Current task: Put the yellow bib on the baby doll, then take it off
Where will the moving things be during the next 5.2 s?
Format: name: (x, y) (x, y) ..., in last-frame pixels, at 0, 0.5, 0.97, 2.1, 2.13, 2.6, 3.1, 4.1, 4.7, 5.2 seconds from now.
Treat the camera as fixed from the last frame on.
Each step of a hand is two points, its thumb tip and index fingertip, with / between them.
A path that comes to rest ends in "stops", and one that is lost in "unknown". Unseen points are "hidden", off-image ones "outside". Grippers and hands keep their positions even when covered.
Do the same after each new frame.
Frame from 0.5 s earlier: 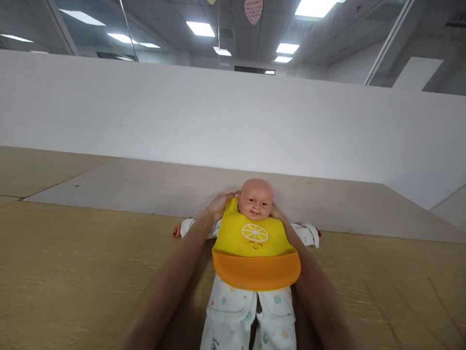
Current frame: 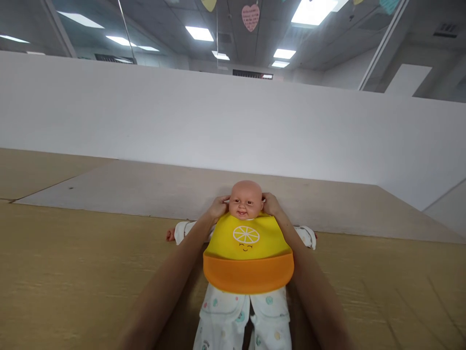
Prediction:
yellow bib with orange pocket: (248, 253) (247, 251) (246, 246) (246, 240) stops
baby doll in white pajamas: (246, 272) (246, 272) (245, 267) (247, 262) stops

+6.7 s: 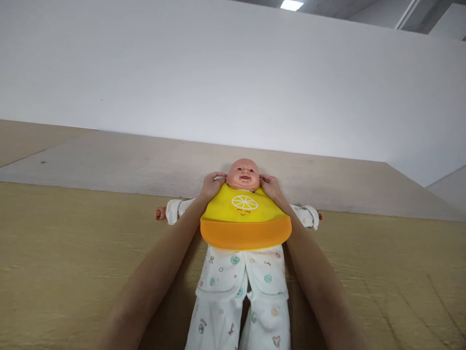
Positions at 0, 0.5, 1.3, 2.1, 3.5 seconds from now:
left hand: (225, 180)/(226, 179) (226, 177)/(224, 183) (225, 178)/(227, 180) (213, 205)/(212, 200) (204, 235)/(200, 252)
right hand: (257, 180)/(252, 181) (260, 182)/(255, 186) (260, 182)/(254, 184) (279, 217)/(279, 218) (299, 244)/(305, 253)

